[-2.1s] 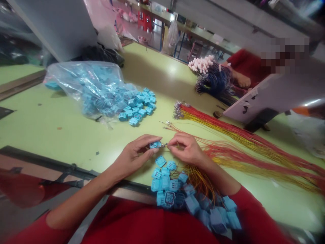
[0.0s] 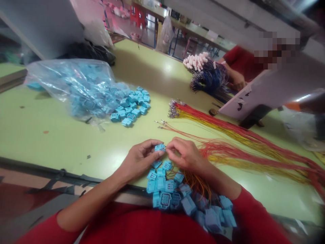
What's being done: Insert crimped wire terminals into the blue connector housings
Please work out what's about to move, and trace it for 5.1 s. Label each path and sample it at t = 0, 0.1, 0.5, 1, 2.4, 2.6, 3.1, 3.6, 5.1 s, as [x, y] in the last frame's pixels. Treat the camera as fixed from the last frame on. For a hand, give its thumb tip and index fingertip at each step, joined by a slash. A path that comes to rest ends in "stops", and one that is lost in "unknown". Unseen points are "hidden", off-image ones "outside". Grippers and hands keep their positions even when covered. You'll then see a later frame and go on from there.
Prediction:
blue connector housing: [160, 148] [161, 147] [219, 210] hidden hidden hidden hidden hidden hidden
blue connector housing: [127, 122] [127, 122] [127, 122] [127, 122] [134, 139] [143, 144] [147, 145] [149, 147] [158, 146]
red and yellow crimped wire pair: hidden hidden hidden [166, 126] [156, 145] [159, 144] [159, 146] [159, 146] [167, 147]
left hand: [163, 151]/[162, 145] [165, 153]/[165, 145] [231, 234]/[223, 220] [152, 141]/[157, 135] [140, 142]/[137, 134] [147, 150]/[146, 142] [150, 151]/[150, 142] [151, 152]/[152, 143] [163, 152]/[161, 144]
right hand: [168, 150]/[168, 154] [172, 145]/[172, 149] [175, 130]/[176, 127] [170, 125]/[171, 128] [159, 146]/[159, 148] [162, 144]/[161, 147] [163, 145]/[164, 149] [163, 146]/[164, 149] [169, 150]/[169, 152]

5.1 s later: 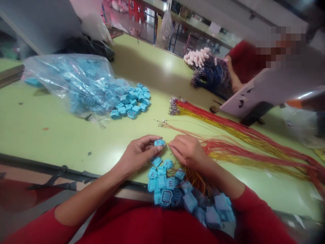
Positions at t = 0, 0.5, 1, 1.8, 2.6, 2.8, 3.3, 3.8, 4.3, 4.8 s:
blue connector housing: [159, 143] [171, 157] [209, 194] hidden hidden hidden hidden hidden hidden hidden
blue connector housing: hidden hidden hidden [138, 129] [155, 141] [156, 142] [158, 143] [158, 144] [159, 143] [162, 146]
red and yellow crimped wire pair: [168, 144] [181, 160] hidden hidden hidden hidden hidden hidden hidden hidden
red and yellow crimped wire pair: hidden hidden [166, 123] [163, 140] [165, 142] [166, 143] [166, 142] [167, 142] [170, 145] [169, 146]
left hand: [164, 149]/[162, 141] [176, 164]/[179, 156] [207, 197]/[215, 183] [144, 132]/[138, 130] [156, 145]/[158, 137] [156, 147]/[161, 138] [158, 148]/[164, 140] [161, 149]/[162, 141] [162, 150]/[160, 142] [164, 151]/[163, 144]
right hand: [170, 147]/[170, 149] [177, 136]/[177, 139] [169, 122]/[170, 126] [165, 140]/[166, 141] [170, 147]/[171, 150] [171, 148]/[172, 151] [170, 147]/[171, 149] [167, 145]/[168, 143] [174, 146]/[174, 149] [173, 148]/[172, 151]

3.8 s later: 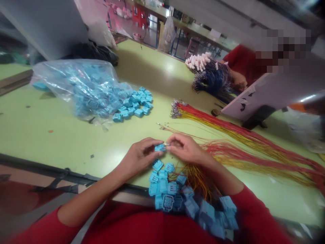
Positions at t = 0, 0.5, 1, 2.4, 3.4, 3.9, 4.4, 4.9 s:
blue connector housing: [160, 148] [161, 147] [163, 149] [162, 182] hidden hidden hidden hidden
blue connector housing: hidden hidden hidden hidden [149, 132] [149, 132] [160, 144] [159, 141]
red and yellow crimped wire pair: hidden hidden hidden [163, 143] [167, 137] [167, 138] [168, 141] [171, 140]
left hand: [162, 152]/[164, 145] [164, 154]/[162, 145] [166, 155]/[165, 148] [176, 182]/[184, 180] [144, 132]/[150, 131] [153, 136]/[150, 133] [164, 152]/[160, 141] [162, 148]/[160, 139]
right hand: [168, 148]/[169, 146] [175, 149]/[176, 153] [175, 151]/[173, 155] [167, 145]/[168, 147] [167, 139]/[169, 141] [168, 139]/[169, 141] [168, 142]/[169, 144] [173, 142]/[174, 143]

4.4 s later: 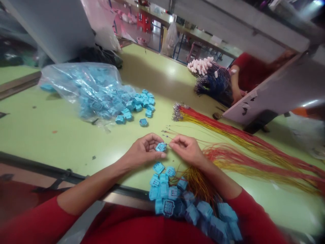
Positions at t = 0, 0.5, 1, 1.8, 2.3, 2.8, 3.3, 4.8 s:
blue connector housing: [161, 147] [160, 144] [161, 145] [163, 146] [163, 147] [164, 148] [164, 150] [201, 211]
red and yellow crimped wire pair: [169, 144] [172, 143] [171, 146] [172, 149] [174, 149] [173, 151] [173, 152] hidden
left hand: [165, 156]/[162, 144] [163, 151]/[162, 142] [163, 152]/[164, 142] [165, 151]/[165, 144] [165, 152]/[166, 145] [166, 154]/[167, 146] [166, 154]/[169, 146] outside/[206, 229]
right hand: [170, 145]/[171, 147] [175, 145]/[175, 147] [173, 148]/[172, 149] [174, 151]/[172, 153] [178, 150]/[177, 154] [176, 153]/[175, 158] [176, 156]/[177, 159] [173, 142]/[173, 140]

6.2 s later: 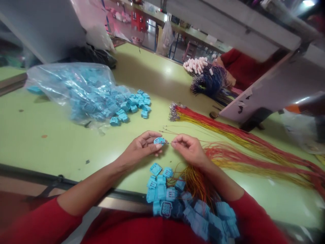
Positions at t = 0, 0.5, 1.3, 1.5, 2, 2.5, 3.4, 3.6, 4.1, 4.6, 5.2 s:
blue connector housing: [159, 141] [161, 141] [162, 144] [163, 145] [165, 145] [176, 147] [177, 163] [185, 163] stops
red and yellow crimped wire pair: [170, 143] [171, 145] [171, 146] [172, 147] [172, 147] [172, 149] [170, 153] [172, 150] stops
red and yellow wire bundle with blue connectors: [207, 156] [207, 156] [207, 156] [207, 156] [207, 156] [207, 156] [207, 156] [214, 160] [212, 159] [222, 159] [223, 160]
left hand: [163, 146]/[163, 138] [163, 147]/[164, 139] [165, 147]/[164, 142] [165, 148]/[165, 143] [166, 151]/[165, 144] [167, 150]/[165, 144] [163, 153]/[163, 146] [166, 148]/[167, 139] [180, 150]/[181, 146] [208, 152]/[197, 146] [194, 135]/[193, 134]
right hand: [171, 145]/[173, 146] [173, 147]/[175, 151] [173, 147]/[171, 149] [175, 146]/[173, 150] [175, 147]/[174, 152] [170, 148]/[170, 151] [241, 146]/[236, 143] [256, 161]/[251, 158] [257, 175]/[257, 174] [235, 164]/[241, 152] [220, 161]/[219, 144]

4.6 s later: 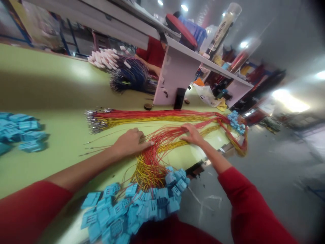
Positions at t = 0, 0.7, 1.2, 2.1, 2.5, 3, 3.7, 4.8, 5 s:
loose red crimped wires: [102, 147] [112, 144] [117, 132] [103, 135] stops
red and yellow wire bundle with blue connectors: [155, 142] [154, 144] [152, 145] [152, 148] stops
left hand: [152, 141]/[143, 142] [135, 134]/[135, 133] [113, 135]/[115, 136] [149, 141]/[147, 145] [167, 144]/[162, 140] [162, 143]/[163, 142] [159, 145]/[161, 142] [160, 143]/[161, 140] [162, 143]/[161, 141]
right hand: [180, 138]/[180, 127] [166, 142]/[159, 130] [169, 140]/[154, 133] [166, 139]/[163, 140] [166, 136]/[165, 137] [167, 151]/[166, 152] [167, 152]/[168, 153] [169, 140]/[167, 139] [172, 139]/[168, 140]

